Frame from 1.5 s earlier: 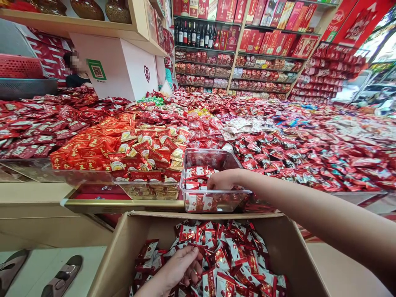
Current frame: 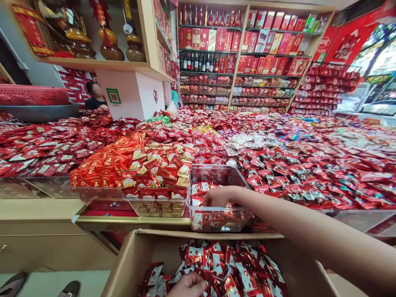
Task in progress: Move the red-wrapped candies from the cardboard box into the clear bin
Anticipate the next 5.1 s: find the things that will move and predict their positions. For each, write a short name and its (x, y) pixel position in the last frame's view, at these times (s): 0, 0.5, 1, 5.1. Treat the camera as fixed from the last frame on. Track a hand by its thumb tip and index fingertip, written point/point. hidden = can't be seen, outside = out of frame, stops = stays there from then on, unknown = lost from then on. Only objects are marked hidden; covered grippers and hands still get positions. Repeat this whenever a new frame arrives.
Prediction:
red and white candy packets: hidden hidden (219, 269) (211, 263)
right hand: (215, 220)/(206, 216) (214, 199)/(209, 202) (229, 275)/(223, 255) (216, 271)/(218, 271)

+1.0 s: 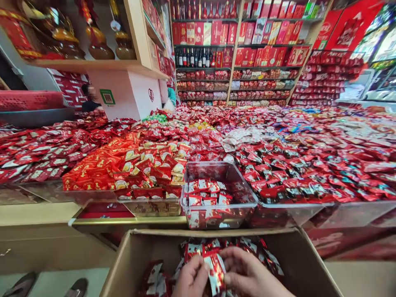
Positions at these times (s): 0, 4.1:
red and white candy packets: (215, 271) (207, 264)
right hand: (225, 277)/(219, 256) (212, 274)/(215, 273)

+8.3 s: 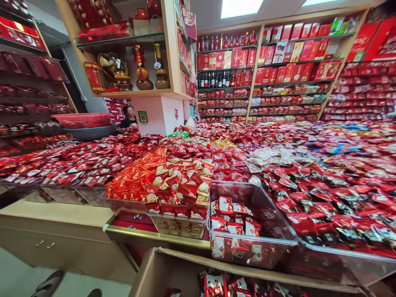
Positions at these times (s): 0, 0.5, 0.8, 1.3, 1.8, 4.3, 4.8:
red and white candy packets: hidden hidden outside outside outside (221, 222) (220, 221)

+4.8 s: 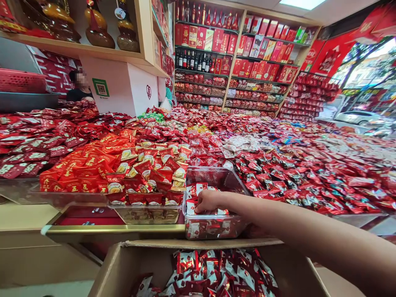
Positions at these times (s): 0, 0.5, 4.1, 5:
red and white candy packets: hidden hidden (212, 267) (214, 193)
right hand: (197, 213)/(201, 213) (234, 231)/(231, 224) (219, 219)/(214, 222) (213, 214)/(213, 221)

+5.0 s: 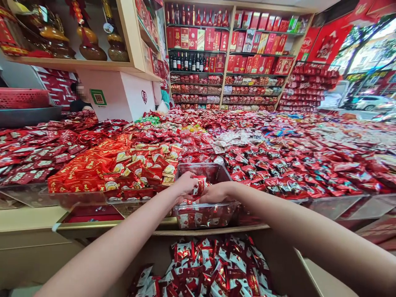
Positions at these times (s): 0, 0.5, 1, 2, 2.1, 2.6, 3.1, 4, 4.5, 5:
red and white candy packets: (199, 186) (205, 189) (213, 193) (217, 182) (217, 184) (216, 196) (212, 196) hidden hidden hidden
left hand: (204, 179)/(202, 177) (206, 197)/(211, 192) (206, 206)/(210, 201) (219, 211)/(210, 211) (216, 215)/(208, 213) (209, 222)/(205, 219) (204, 222)/(206, 217) (211, 219)/(210, 221) (211, 221)/(209, 221) (198, 222)/(203, 217)
right hand: (199, 205)/(200, 211) (212, 197)/(207, 188) (219, 187)/(213, 186) (223, 174)/(213, 171) (222, 175)/(213, 174) (223, 190)/(218, 191) (218, 192)/(211, 191) (223, 214)/(216, 210) (223, 218)/(218, 214) unknown

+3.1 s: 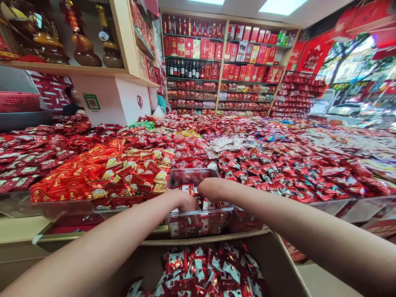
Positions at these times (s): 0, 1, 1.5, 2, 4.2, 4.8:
left hand: (196, 231)/(198, 226) (203, 228)/(202, 229) (202, 229)/(202, 229) (189, 231)/(195, 226) (190, 225)/(194, 223) (180, 255)/(186, 259)
right hand: (210, 199)/(204, 197) (216, 221)/(209, 218) (216, 226)/(211, 222) unknown

